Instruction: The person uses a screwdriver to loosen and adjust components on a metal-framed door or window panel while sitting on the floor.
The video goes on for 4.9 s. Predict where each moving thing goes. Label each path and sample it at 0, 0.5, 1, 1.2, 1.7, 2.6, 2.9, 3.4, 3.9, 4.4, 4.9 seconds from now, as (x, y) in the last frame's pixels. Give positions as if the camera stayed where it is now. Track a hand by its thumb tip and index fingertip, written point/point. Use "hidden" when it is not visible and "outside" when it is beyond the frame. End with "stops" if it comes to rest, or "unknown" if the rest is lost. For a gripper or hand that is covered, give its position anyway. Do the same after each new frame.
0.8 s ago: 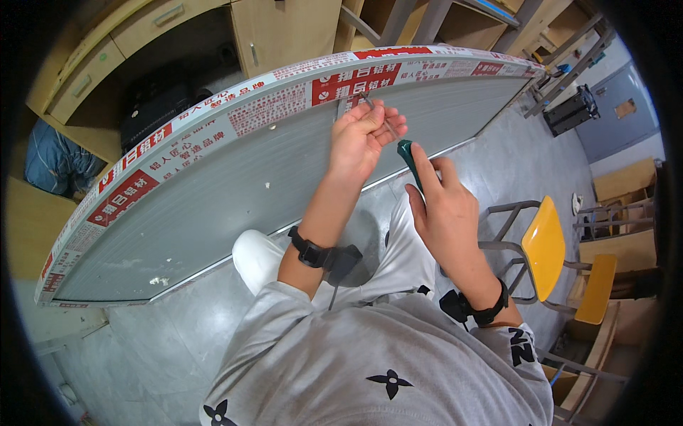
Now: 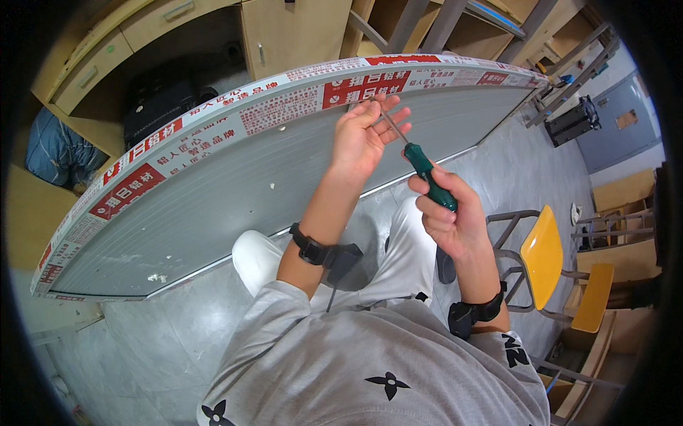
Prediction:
left hand: (373, 100)/(383, 96) (376, 101)/(386, 97) (377, 104)/(384, 100) (379, 102)/(387, 98) (379, 104)/(386, 99) (357, 82)/(341, 65) (351, 85)/(340, 61) (350, 80)/(340, 60) (354, 83)/(344, 64) (352, 85)/(342, 65) (347, 99)/(339, 85)
right hand: (417, 186)/(420, 147) (415, 184)/(412, 153) (409, 186)/(416, 154) (420, 176)/(415, 153) (416, 185)/(418, 149) (409, 182)/(414, 151) (425, 162)/(421, 145) (419, 167)/(415, 147) (420, 178)/(418, 131) (418, 183)/(413, 148) (420, 173)/(418, 146)

